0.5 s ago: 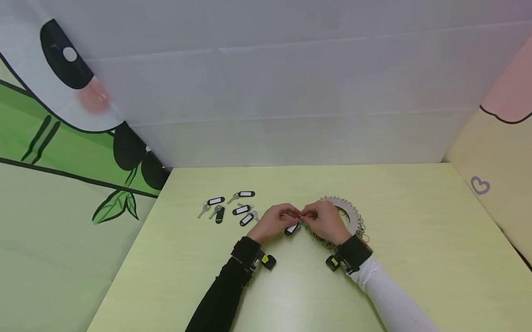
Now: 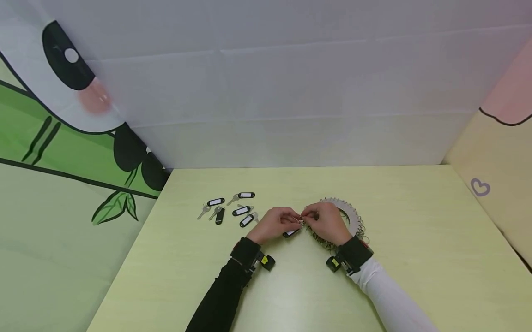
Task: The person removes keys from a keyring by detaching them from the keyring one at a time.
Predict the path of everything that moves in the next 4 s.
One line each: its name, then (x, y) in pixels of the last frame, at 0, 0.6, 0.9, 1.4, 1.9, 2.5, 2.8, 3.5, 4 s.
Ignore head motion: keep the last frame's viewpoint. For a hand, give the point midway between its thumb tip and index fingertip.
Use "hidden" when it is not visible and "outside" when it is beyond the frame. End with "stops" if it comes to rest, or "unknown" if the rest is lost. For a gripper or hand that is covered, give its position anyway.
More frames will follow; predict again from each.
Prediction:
key with black label tag: (292, 231) (290, 232) (294, 232) (294, 230) (291, 229) (279, 202) (264, 195) (250, 200) hidden
left hand: (294, 222) (293, 222) (292, 224) (289, 227) (291, 226) (272, 198) (255, 195) (239, 200) (265, 207)
right hand: (295, 217) (294, 217) (294, 218) (293, 218) (294, 218) (295, 215) (298, 213) (311, 216) (301, 216)

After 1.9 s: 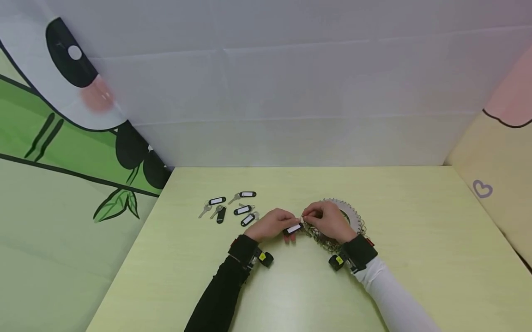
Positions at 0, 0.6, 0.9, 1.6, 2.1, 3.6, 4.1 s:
round metal key organizer disc with many small rings: (335, 224) (335, 225) (335, 224) (332, 224) (328, 219) (315, 216) (316, 218)
key with black label tag: (293, 229) (281, 201) (266, 194) (252, 199) hidden (251, 199) (251, 199)
left hand: (292, 226) (274, 198) (256, 194) (241, 199) (267, 207) (290, 210) (288, 202)
right hand: (295, 218) (296, 215) (299, 212) (313, 216) (303, 215) (297, 203) (296, 204)

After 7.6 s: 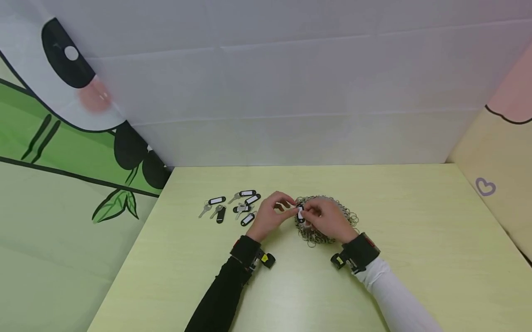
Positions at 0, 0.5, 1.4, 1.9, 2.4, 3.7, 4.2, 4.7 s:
round metal key organizer disc with many small rings: (325, 219) (324, 224) (321, 232) (324, 232) (325, 234) stops
key with black label tag: (299, 213) (293, 213) (283, 213) (288, 223) (288, 228) (291, 226) (289, 221) (290, 218)
left hand: (290, 207) (292, 213) (283, 216) (291, 222) (289, 220) (294, 223) (293, 220) (293, 218)

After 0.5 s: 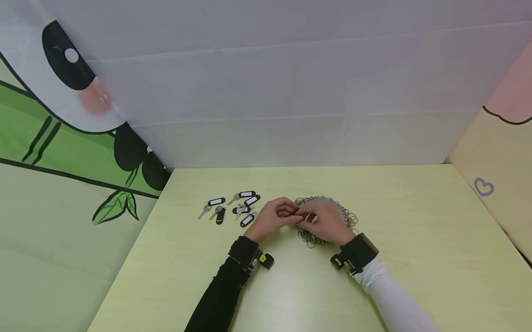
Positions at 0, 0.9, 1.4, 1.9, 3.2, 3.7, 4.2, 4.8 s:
round metal key organizer disc with many small rings: (323, 224) (320, 232) (323, 232) (324, 234) stops
key with black label tag: (293, 214) (282, 214) (288, 224) (287, 228) (291, 226) (289, 222) stops
left hand: (292, 213) (282, 217) (290, 222) (288, 220) (293, 224) (293, 221) stops

